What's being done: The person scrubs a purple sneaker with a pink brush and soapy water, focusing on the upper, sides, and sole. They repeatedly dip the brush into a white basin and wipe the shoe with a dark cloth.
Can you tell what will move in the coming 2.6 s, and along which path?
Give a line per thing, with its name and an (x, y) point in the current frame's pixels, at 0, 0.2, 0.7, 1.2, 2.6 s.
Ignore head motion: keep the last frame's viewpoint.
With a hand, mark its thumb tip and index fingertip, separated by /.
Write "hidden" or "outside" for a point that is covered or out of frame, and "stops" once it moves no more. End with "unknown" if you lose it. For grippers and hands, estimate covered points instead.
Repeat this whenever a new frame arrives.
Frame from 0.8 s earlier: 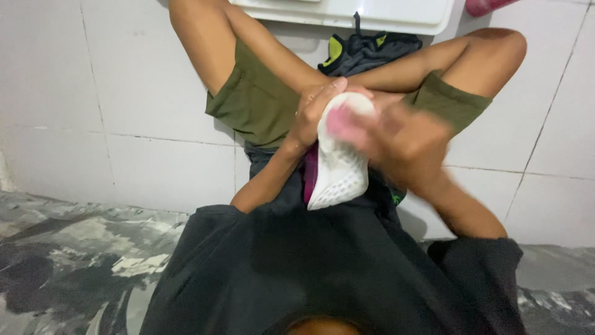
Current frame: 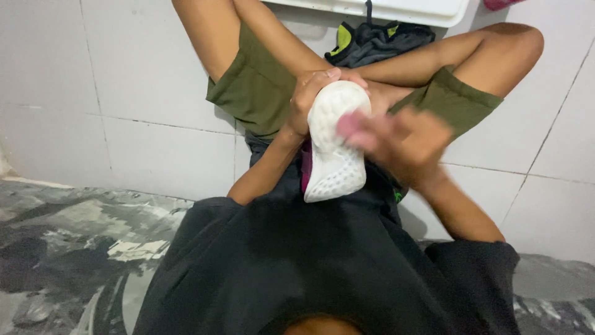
pink scrubbing brush: (354, 127) (366, 118) (359, 133) (330, 162) (347, 144)
left hand: (329, 67)/(366, 85) (329, 71)/(365, 86) (329, 70)/(364, 85) (331, 68)/(359, 82) (323, 62)/(350, 77)
right hand: (358, 140)/(359, 116) (356, 143)/(362, 126) (347, 152)/(354, 128) (325, 165)/(332, 149) (336, 161)/(350, 142)

